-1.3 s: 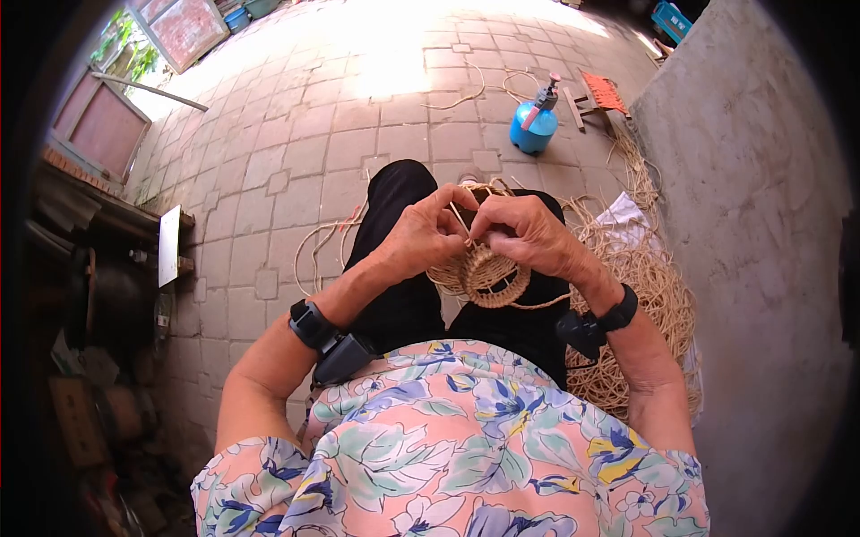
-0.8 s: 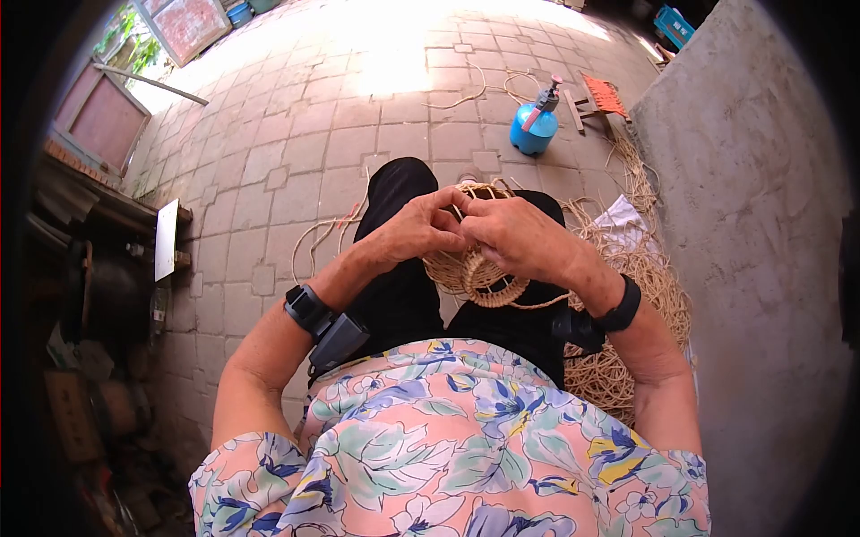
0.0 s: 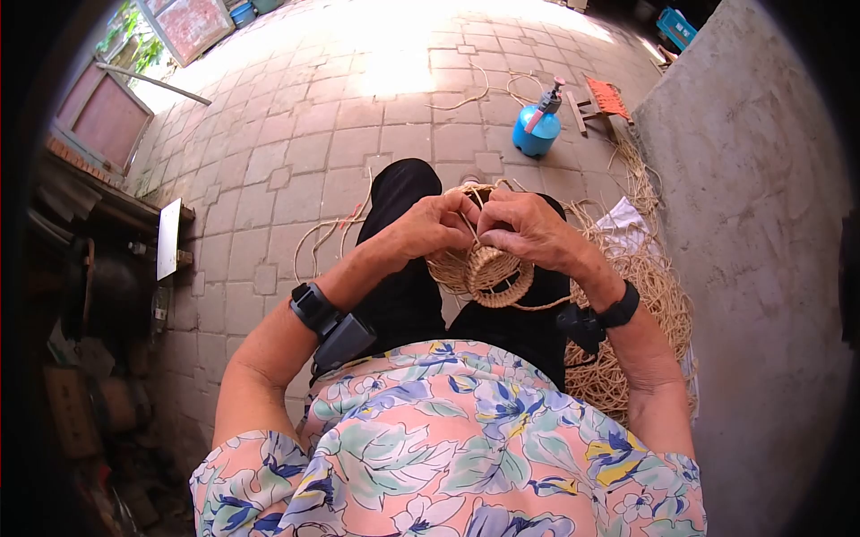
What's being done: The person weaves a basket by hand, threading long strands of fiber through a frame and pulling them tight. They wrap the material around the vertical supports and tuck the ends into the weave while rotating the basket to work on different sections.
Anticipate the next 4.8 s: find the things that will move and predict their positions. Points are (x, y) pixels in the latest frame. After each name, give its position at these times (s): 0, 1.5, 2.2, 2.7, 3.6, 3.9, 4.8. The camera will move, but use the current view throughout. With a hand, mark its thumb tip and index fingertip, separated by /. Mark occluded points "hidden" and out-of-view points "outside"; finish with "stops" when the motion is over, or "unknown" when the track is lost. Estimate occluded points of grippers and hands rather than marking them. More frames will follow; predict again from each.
twisted fiber weaving strand: (469, 226) (525, 216) (544, 242) (558, 288) (545, 202) (544, 204) (557, 249)
left hand: (472, 242)/(475, 224) (477, 250)/(479, 248) (487, 236)/(480, 255) (452, 230)/(457, 247) (458, 242)/(463, 255) (453, 240)/(459, 254) (454, 238)/(455, 255)
right hand: (489, 239)/(489, 233) (535, 237)/(536, 227) (544, 255)/(547, 247) (547, 296)/(547, 295) (545, 204)/(544, 191) (541, 218)/(543, 212) (569, 260)/(570, 262)

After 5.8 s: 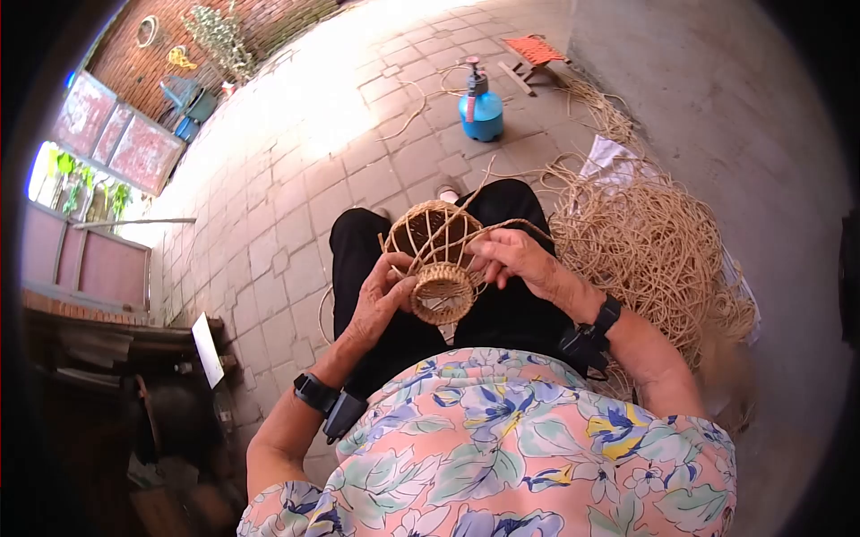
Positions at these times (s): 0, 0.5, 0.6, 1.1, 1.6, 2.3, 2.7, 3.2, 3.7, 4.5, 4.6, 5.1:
small woven basket: (437, 258) (433, 258) (436, 258) (446, 263) (439, 261) (423, 257) (432, 260) (415, 272) (419, 275) (434, 262) stops
twisted fiber weaving strand: (504, 224) (496, 230) (502, 230) (520, 243) (491, 201) (454, 234) (504, 232) (351, 213) (388, 202) (334, 269) (335, 263) (340, 282)
left hand: (418, 281)/(412, 266) (433, 283)/(426, 242) (435, 277)/(430, 242) (455, 233)/(458, 218) (472, 250)/(463, 249) (446, 285)/(439, 256) (411, 255)/(401, 241) (384, 253)/(383, 252) (400, 239)/(398, 235) (412, 278)/(414, 281) (414, 285)/(419, 282) (409, 303)/(418, 282)
right hand: (478, 246)/(472, 250) (484, 238)/(480, 242) (489, 239)/(486, 244) (507, 247)/(508, 253) (475, 229)/(478, 229) (464, 234)/(465, 224) (541, 238)/(536, 229) (406, 247)/(407, 241) (414, 256)/(408, 252) (392, 261)/(392, 252) stops

